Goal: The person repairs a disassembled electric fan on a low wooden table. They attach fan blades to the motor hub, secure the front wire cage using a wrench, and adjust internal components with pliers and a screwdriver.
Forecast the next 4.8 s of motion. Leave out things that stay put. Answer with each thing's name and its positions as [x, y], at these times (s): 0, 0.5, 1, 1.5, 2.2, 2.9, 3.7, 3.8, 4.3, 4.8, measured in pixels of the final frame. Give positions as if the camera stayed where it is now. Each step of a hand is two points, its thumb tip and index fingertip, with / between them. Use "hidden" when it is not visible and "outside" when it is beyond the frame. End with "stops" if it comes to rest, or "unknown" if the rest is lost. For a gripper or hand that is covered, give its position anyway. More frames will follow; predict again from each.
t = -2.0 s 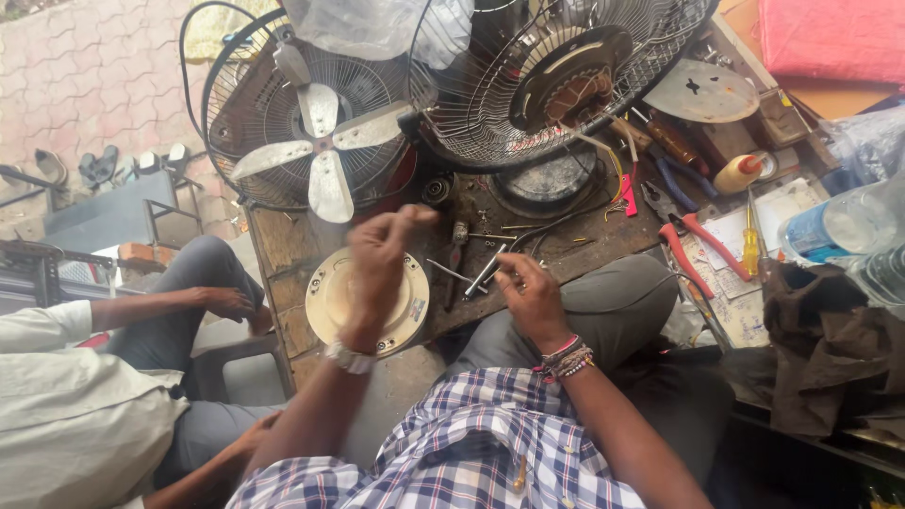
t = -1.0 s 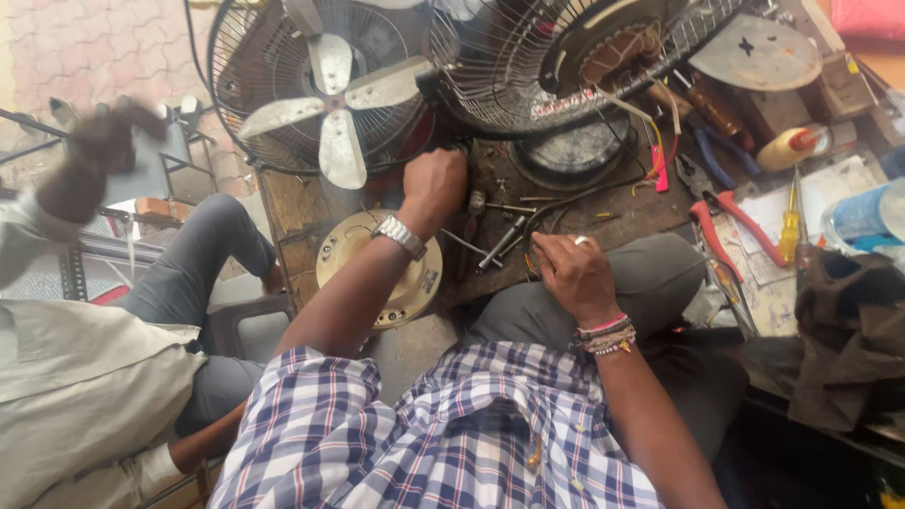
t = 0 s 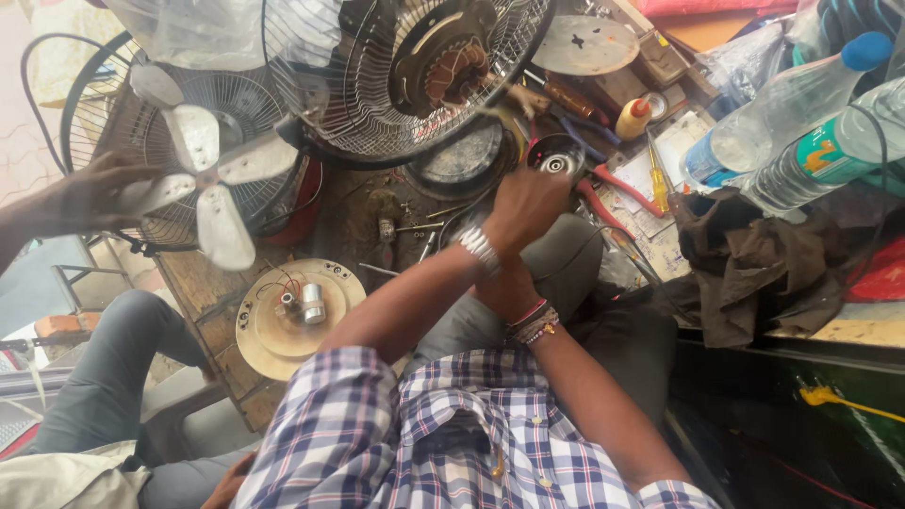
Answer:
left hand: [559, 192]/[557, 196] [449, 272]/[453, 250] [385, 264]/[375, 238] [353, 268]/[313, 233] [342, 280]/[317, 240] [347, 270]/[266, 221] [351, 256]/[280, 206] [351, 253]/[278, 205] [351, 259]/[282, 206] [350, 261]/[289, 206]
right hand: [467, 270]/[466, 245] [464, 265]/[460, 246] [461, 251]/[460, 240] [460, 251]/[459, 240] [456, 251]/[455, 238] [459, 247]/[459, 236] [528, 47]/[522, 54] [518, 47]/[512, 59] [595, 50]/[596, 41] [720, 131]/[735, 94]

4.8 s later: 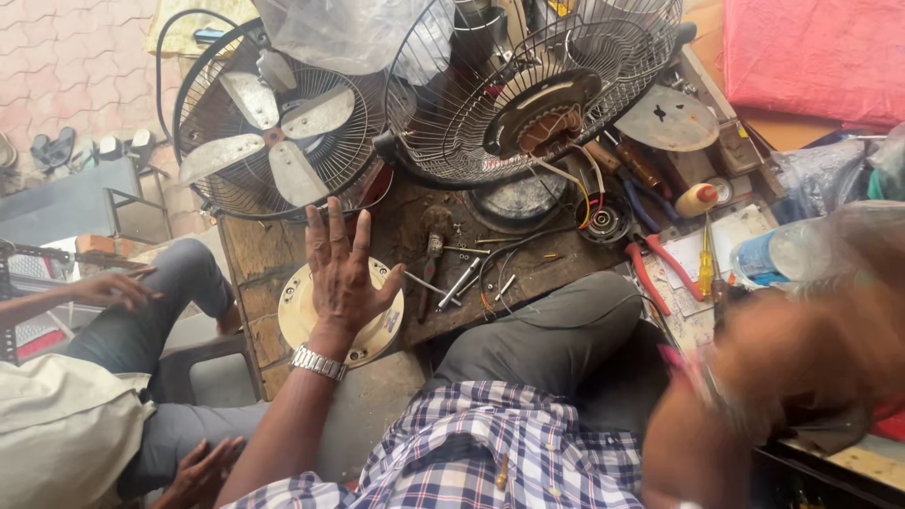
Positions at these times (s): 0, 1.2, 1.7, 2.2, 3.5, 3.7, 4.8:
thin white string: hidden [568, 158] [482, 230] [500, 193] hidden hidden hidden
left hand: [401, 269]/[363, 210] [397, 266]/[371, 221] [420, 251]/[411, 229] [494, 201]/[506, 199] [323, 186]/[316, 178] [389, 187]/[356, 143] [443, 110]/[378, 31]
right hand: [785, 270]/[806, 242] [644, 159]/[646, 161] [429, 314]/[431, 304] [464, 334]/[464, 324] [500, 313]/[500, 303] [546, 320]/[566, 289] [520, 340]/[516, 335]

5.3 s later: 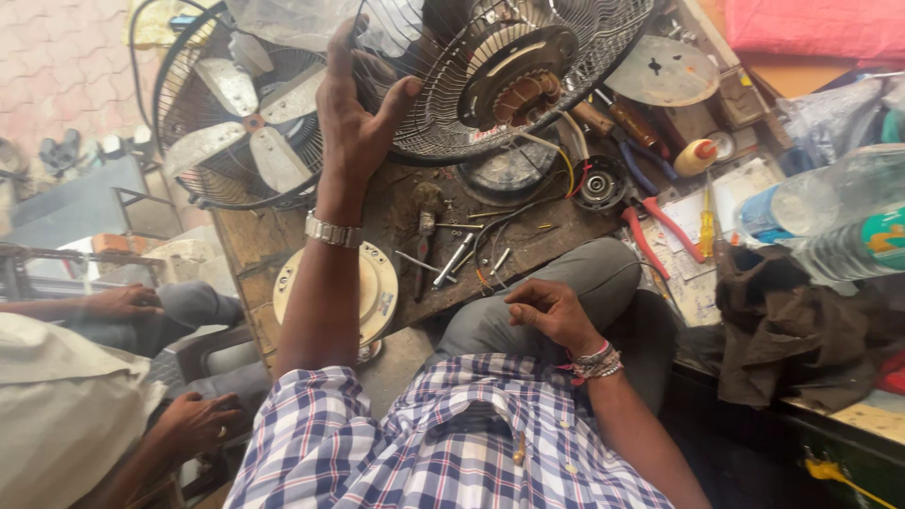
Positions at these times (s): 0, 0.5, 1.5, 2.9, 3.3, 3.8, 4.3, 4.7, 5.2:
fan with black wire cage and exposed copper motor: [518, 82] [525, 87] stops
left hand: [421, 83]/[362, 14] [443, 131]/[411, 92] [485, 114]/[482, 112] [469, 152]/[484, 141] [482, 84]/[490, 71] [480, 140]/[498, 109] [471, 152]/[489, 133] [471, 134]/[489, 111] [488, 128]/[506, 115]
right hand: [515, 311]/[510, 303] [530, 289]/[521, 283] stops

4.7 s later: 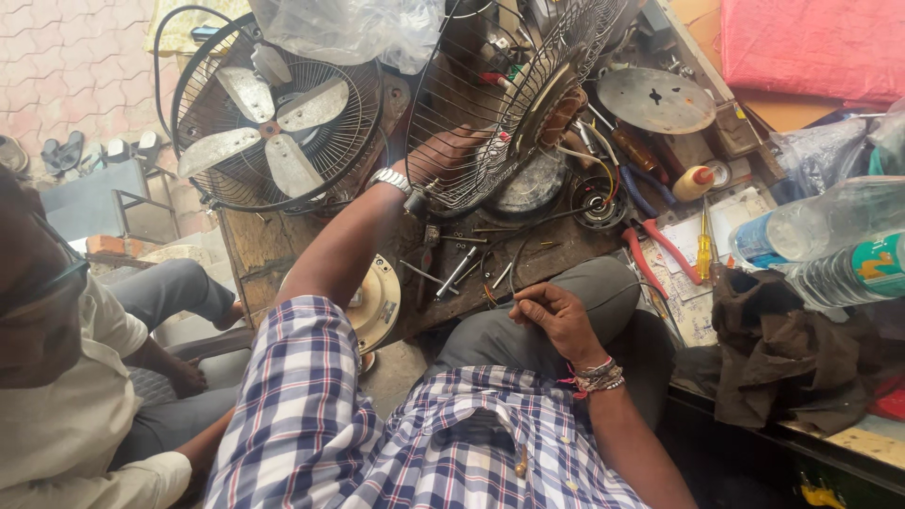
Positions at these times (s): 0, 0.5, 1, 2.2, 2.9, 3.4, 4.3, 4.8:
fan with black wire cage and exposed copper motor: [539, 107] [540, 110] [543, 111] [536, 110] [538, 103] [525, 82] [519, 92] [521, 90]
left hand: [480, 151]/[499, 130] [496, 146]/[515, 134] [489, 148]/[508, 138] [471, 158]/[486, 118] [435, 221]/[335, 159] [365, 99]/[379, 89] [352, 99]/[369, 125] [354, 100]/[372, 126]
right hand: [527, 305]/[519, 297] [528, 305]/[519, 299] [527, 307]/[519, 301] [526, 305]/[518, 299] [504, 314]/[505, 289] [496, 320]/[497, 306] [580, 277]/[584, 269] [626, 259]/[649, 242]

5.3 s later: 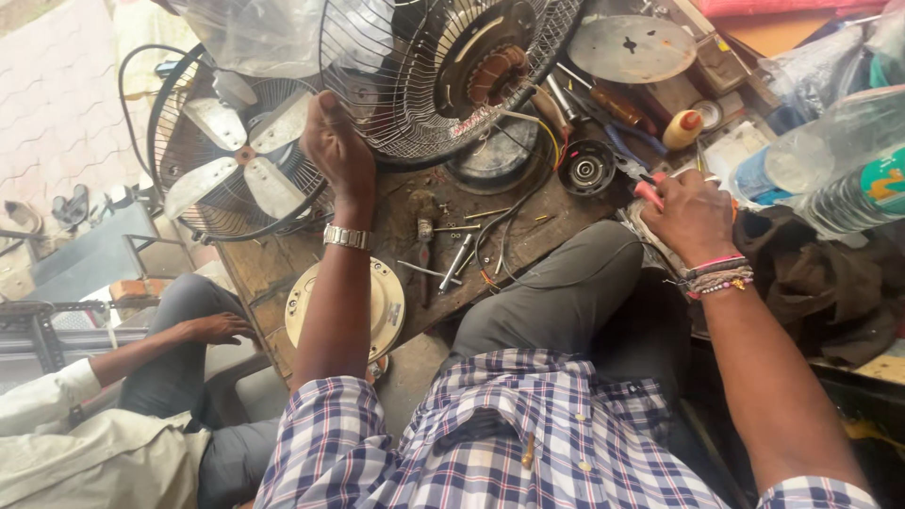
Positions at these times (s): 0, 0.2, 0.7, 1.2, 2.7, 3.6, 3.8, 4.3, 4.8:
metal T-handle socket wrench: [455, 264] [455, 264] [455, 264] [457, 253] [525, 121] [508, 116] [511, 112] [516, 103] [509, 112]
red-handled pliers: [643, 185] [654, 187] [671, 183] stops
left hand: [322, 101]/[345, 123] [323, 103]/[346, 127] [319, 107]/[344, 130] [326, 97]/[351, 117] [369, 99]/[420, 72] [359, 103]/[420, 67] [361, 117]/[428, 72] [359, 110]/[428, 70] [362, 106]/[429, 65]
right hand: [642, 197]/[658, 181] [653, 207]/[665, 190] [616, 202]/[612, 193] [439, 293]/[443, 274] [517, 127]/[517, 109] [502, 106]/[500, 117] [500, 107]/[504, 115] [490, 95]/[496, 103] [496, 113]/[486, 79]

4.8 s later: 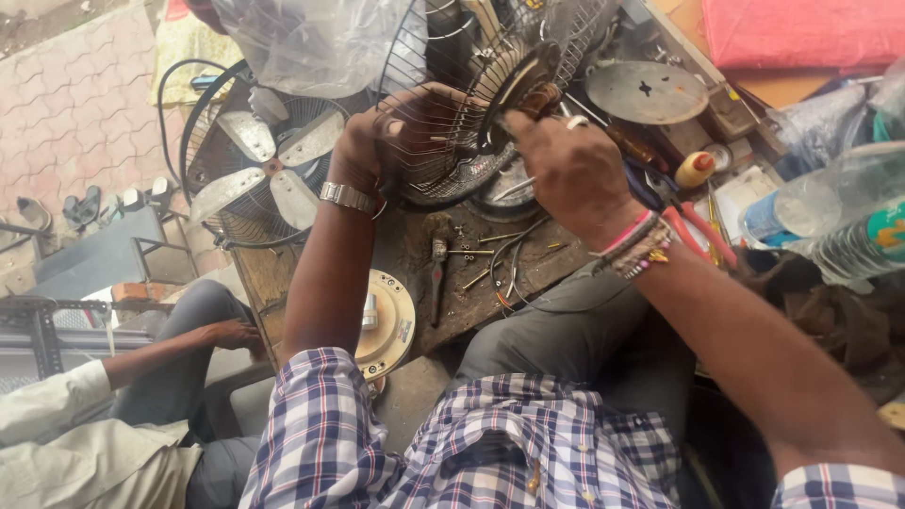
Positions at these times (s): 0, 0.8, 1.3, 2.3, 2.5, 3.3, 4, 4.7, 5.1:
metal T-handle socket wrench: [534, 146] [534, 138] [553, 243] [537, 135] [537, 135] [540, 137] [538, 145] [526, 139] [537, 148]
left hand: [397, 130]/[461, 98] [394, 125]/[452, 90] [397, 134]/[465, 82] stops
right hand: [521, 145]/[515, 114] [519, 138]/[517, 120] [545, 245]/[544, 226] [534, 129]/[532, 128] [539, 127]/[536, 130] [537, 133]/[530, 129] [532, 144]/[529, 117] [525, 147]/[526, 131] [531, 150]/[528, 136]

